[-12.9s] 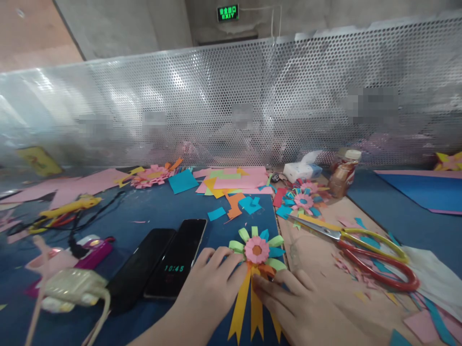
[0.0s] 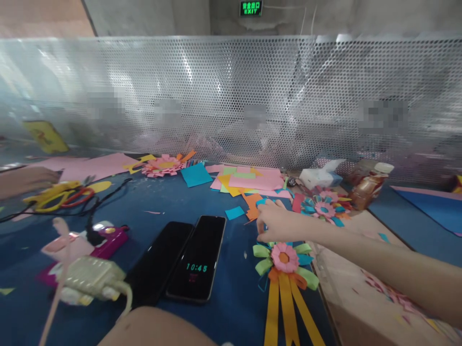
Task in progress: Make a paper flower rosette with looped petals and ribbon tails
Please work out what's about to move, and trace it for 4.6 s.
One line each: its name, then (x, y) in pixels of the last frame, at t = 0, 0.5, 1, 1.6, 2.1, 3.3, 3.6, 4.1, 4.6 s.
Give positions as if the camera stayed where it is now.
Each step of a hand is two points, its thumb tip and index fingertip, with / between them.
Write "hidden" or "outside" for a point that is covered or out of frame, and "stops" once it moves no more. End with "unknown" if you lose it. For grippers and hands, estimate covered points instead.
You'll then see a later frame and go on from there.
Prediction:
thin pink paper sliver: (252, 221) (251, 223) (284, 200) (293, 222) (279, 227) (275, 238) (275, 237) (272, 234) (272, 232)
right hand: (262, 237)/(264, 239) (264, 237)/(269, 240) (290, 212)/(290, 215) (297, 228)/(290, 229) (291, 204)/(286, 206) (289, 229)/(264, 227) (288, 228)/(264, 227) (277, 228)/(266, 230) (276, 231)/(268, 232)

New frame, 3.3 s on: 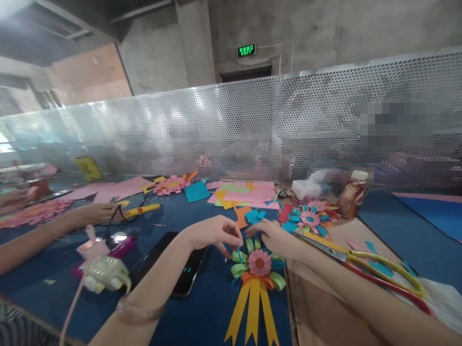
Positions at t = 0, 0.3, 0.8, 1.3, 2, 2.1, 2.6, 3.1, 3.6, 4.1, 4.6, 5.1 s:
thin pink paper sliver: (243, 240) (244, 240) (246, 239) (246, 237) (249, 236) (249, 237) (250, 235) (248, 234) (248, 237) (248, 238) (249, 238) (228, 267)
left hand: (242, 245)/(242, 244) (244, 243)/(244, 242) (245, 243)/(244, 241) (246, 236)/(245, 235) (247, 236)/(245, 235) (248, 236)/(246, 235) (249, 238)/(246, 238) (249, 239)/(246, 239) (248, 242)/(244, 241) (248, 241)/(243, 240) (249, 242)/(242, 241) (227, 272)/(227, 272)
right hand: (266, 235)/(244, 234) (265, 235)/(244, 234) (255, 234)/(246, 237) (253, 238)/(247, 239) (255, 236)/(252, 239) (256, 236)/(254, 239) (255, 230)/(256, 236) (255, 223)/(257, 231) (255, 221)/(258, 229) (257, 221)/(259, 229) (257, 221)/(259, 229) (265, 216)/(261, 218)

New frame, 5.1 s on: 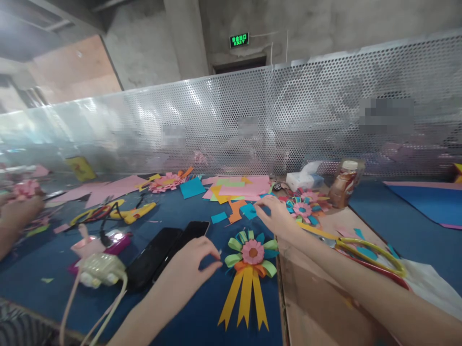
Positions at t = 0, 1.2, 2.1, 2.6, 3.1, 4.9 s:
thin pink paper sliver: (221, 258) (225, 249) (236, 237) hidden hidden hidden
left hand: (220, 262)/(220, 263) (225, 250)/(222, 254) (231, 239)/(228, 250) (226, 249)/(221, 255) (231, 248)/(227, 255) (232, 246)/(226, 253)
right hand: (257, 208)/(254, 210) (241, 234)/(234, 237) (243, 236)/(247, 241) (254, 211)/(256, 219) (256, 213)/(256, 219) (254, 219)/(256, 223)

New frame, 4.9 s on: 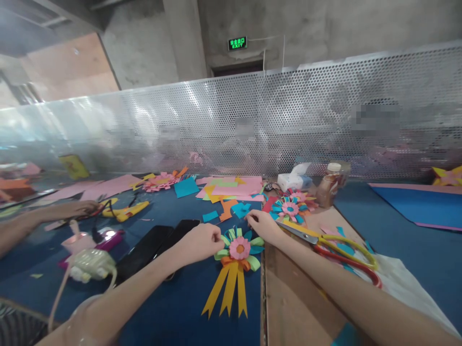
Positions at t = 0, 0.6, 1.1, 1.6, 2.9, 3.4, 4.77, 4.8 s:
right hand: (243, 216)/(245, 220) (243, 216)/(244, 220) (243, 217)/(244, 220) (243, 217)/(244, 220) (243, 217)/(244, 221) (243, 217)/(245, 221) (229, 226)/(231, 231) (227, 229)/(230, 234)

